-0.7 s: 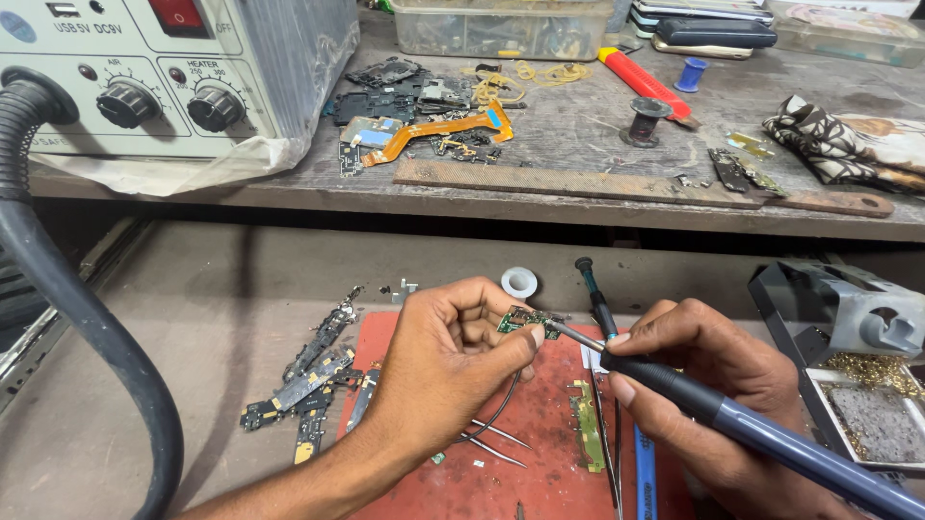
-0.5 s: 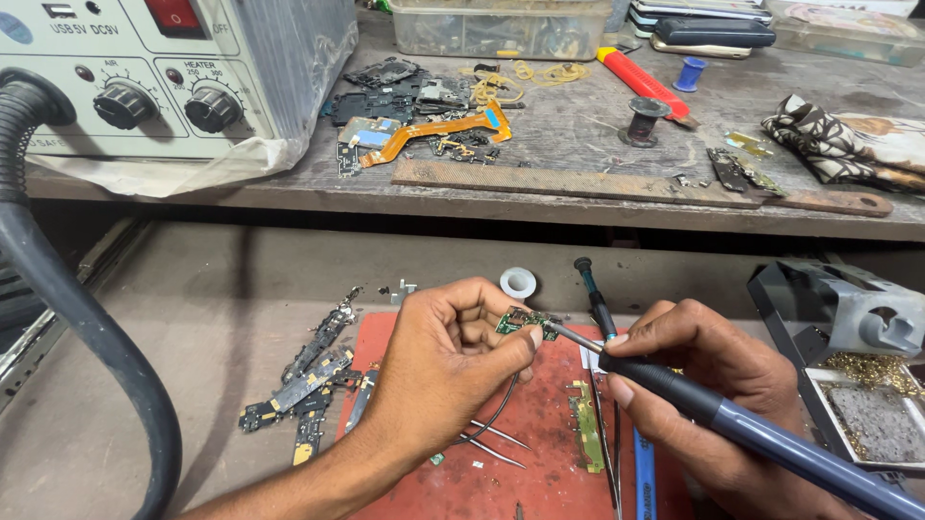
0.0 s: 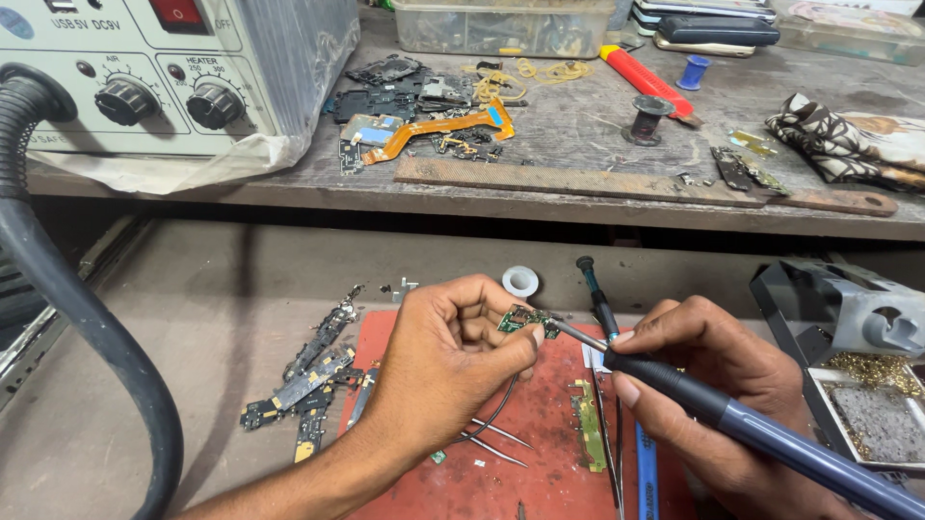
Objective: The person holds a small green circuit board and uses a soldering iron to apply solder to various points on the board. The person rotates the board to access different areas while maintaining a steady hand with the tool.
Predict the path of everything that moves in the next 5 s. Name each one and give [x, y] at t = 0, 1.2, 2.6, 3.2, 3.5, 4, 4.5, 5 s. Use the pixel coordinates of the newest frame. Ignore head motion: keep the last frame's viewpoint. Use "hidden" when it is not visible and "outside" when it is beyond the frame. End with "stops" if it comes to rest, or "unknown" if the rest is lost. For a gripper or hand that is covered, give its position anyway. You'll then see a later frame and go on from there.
blue and black soldering iron: [740, 420] [740, 422] [741, 419] [741, 423] [738, 428] [740, 426] [745, 434] [749, 438]

